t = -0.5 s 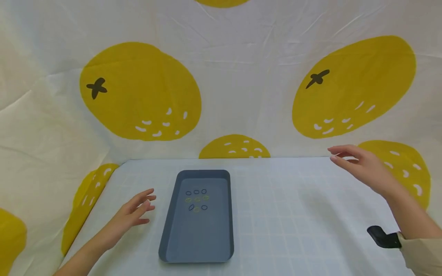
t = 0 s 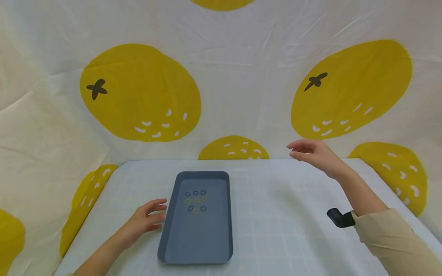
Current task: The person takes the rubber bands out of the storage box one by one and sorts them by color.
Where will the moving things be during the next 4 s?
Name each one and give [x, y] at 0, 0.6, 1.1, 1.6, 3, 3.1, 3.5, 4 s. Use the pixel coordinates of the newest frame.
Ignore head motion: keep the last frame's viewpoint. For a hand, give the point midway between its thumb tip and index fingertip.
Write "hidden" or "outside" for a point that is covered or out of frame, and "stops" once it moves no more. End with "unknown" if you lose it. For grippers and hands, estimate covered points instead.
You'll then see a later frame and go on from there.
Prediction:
yellow rubber band: [204, 199] [204, 199] [204, 199] [204, 199] [204, 200] [203, 200] [205, 193] [208, 180]
right hand: [290, 153] [250, 155] [226, 166] [206, 178] [206, 203] [205, 203] [205, 195] [209, 182]

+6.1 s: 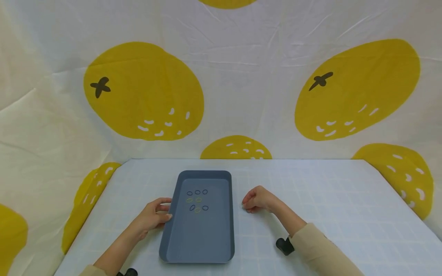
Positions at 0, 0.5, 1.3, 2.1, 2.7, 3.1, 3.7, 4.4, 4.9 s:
right hand: [243, 208] [244, 207] [238, 189] [210, 186] [200, 191] [202, 192] [203, 194] [204, 196] [203, 192]

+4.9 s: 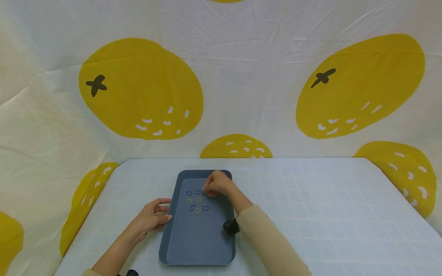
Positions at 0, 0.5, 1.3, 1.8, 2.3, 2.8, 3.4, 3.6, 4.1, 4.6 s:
blue rubber band: [204, 192] [205, 188] [220, 182] [233, 183] [243, 190] [244, 195] stops
right hand: [203, 192] [204, 186] [218, 181] [233, 183] [243, 192] [245, 196] [243, 196] [245, 195] [247, 186] [242, 181]

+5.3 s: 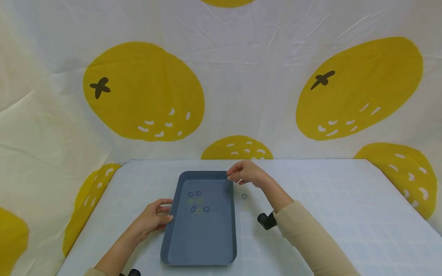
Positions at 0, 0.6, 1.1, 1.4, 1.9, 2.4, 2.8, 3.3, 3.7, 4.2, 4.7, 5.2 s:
blue rubber band: [199, 193] [199, 193] [199, 193] [199, 193] [199, 193] [199, 193] [199, 194] [199, 193] [199, 191] [200, 187] [208, 183] [216, 181]
right hand: [227, 178] [212, 181] [203, 184] [200, 186] [197, 191] [197, 195] [198, 197] [200, 196] [199, 192] [199, 186] [207, 182] [215, 181]

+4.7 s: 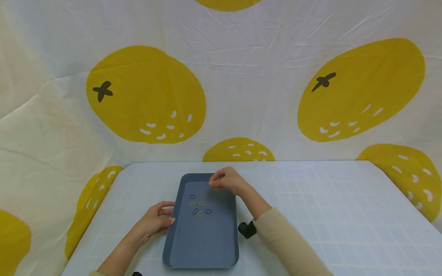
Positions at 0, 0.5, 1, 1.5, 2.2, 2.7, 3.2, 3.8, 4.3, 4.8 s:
blue rubber band: [209, 185] [218, 183] [230, 181] [245, 184] [254, 196] stops
right hand: [209, 184] [216, 183] [230, 180] [247, 184] [256, 199] [255, 199] [257, 195] [248, 181] [236, 179] [226, 177]

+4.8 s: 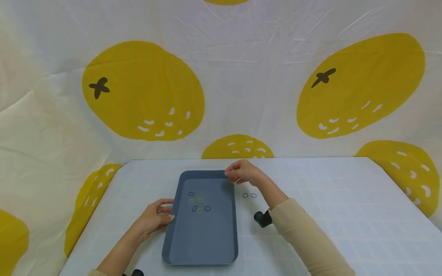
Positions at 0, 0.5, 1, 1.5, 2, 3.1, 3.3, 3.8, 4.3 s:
blue rubber band: [191, 193] [191, 193] [191, 193] [191, 193] [191, 194] [202, 179] [209, 178] [235, 175] [254, 178]
right hand: [225, 175] [214, 178] [203, 182] [194, 192] [190, 196] [200, 179] [208, 177] [236, 175] [255, 177]

